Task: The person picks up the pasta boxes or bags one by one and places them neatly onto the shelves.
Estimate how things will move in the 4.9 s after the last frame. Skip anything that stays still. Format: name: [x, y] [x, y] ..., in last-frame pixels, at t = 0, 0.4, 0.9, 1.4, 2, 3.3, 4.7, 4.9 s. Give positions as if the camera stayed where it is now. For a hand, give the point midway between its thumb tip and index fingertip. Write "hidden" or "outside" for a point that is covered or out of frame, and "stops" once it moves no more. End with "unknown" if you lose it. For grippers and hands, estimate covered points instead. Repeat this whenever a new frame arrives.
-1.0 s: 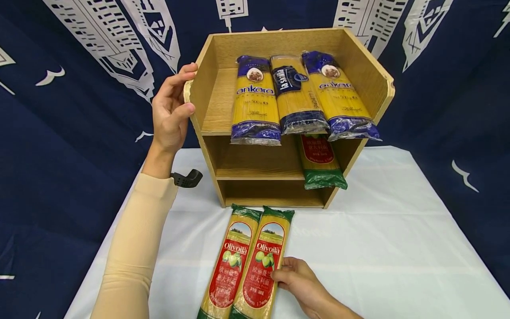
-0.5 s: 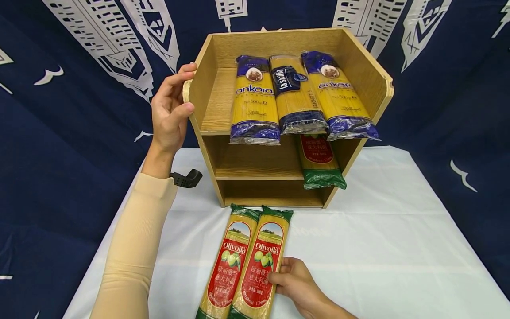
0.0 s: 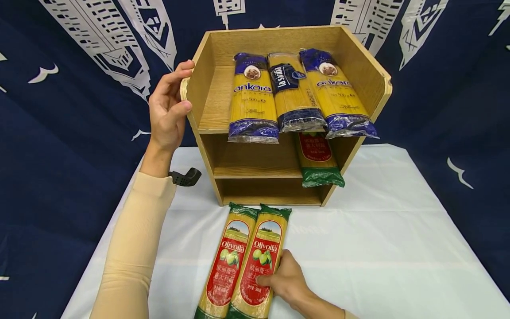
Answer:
Olivoilà spaghetti bag with red label and green ends: [260, 265] [261, 265] [266, 267] [272, 269] [276, 266] [287, 207] [285, 200] [281, 202]
right hand: [268, 269] [268, 269] [272, 270] [278, 275] [283, 271] [295, 206] [298, 206] [302, 210]

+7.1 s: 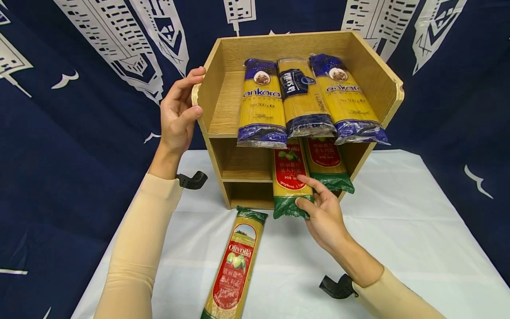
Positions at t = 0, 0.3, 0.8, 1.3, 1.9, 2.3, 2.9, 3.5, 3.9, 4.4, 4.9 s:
Olivoilà spaghetti bag with red label and green ends: [290, 167] [290, 165] [291, 165] [292, 165] [291, 158] stops
right hand: [302, 188] [303, 191] [301, 215] [284, 224] [286, 203] [288, 196] [289, 194] [285, 217] [278, 234] [265, 263] [254, 276]

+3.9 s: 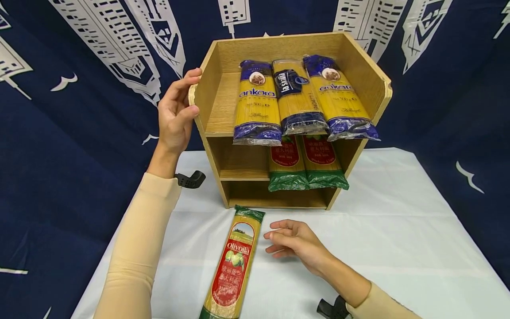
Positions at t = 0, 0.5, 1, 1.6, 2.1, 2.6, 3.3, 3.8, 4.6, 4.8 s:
Olivoilà spaghetti bag with red label and green ends: [233, 267] [233, 267] [233, 267] [231, 265] [231, 265] [232, 267] [236, 268] [236, 270] [239, 262] [241, 253]
right hand: [275, 231] [263, 259] [252, 272] [246, 271] [245, 269] [244, 269] [248, 272] [249, 273] [252, 261] [255, 252]

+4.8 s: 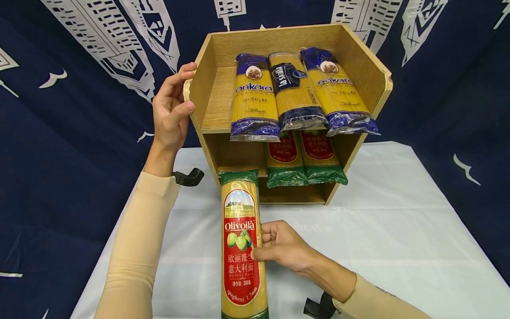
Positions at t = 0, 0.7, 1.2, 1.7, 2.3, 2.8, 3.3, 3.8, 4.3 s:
Olivoilà spaghetti bag with red label and green ends: [241, 251] [247, 219] [248, 205] [250, 200] [248, 203] [248, 203] [248, 202] [243, 190] [243, 179]
right hand: [254, 249] [259, 217] [261, 203] [261, 196] [262, 196] [267, 200] [260, 200] [259, 191] [256, 183]

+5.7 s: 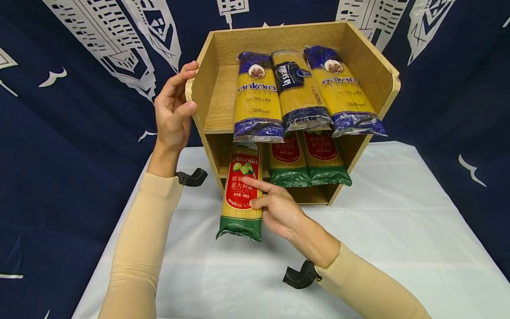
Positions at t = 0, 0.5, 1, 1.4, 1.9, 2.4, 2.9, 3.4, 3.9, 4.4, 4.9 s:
Olivoilà spaghetti bag with red label and green ends: [242, 179] [245, 178] [247, 180] [248, 180] [248, 170] [249, 162] [250, 159] [250, 158] [251, 156] stops
right hand: [250, 190] [253, 192] [252, 210] [253, 208] [255, 195] [257, 189] [257, 182] [258, 177] [260, 172] [260, 169] [260, 176]

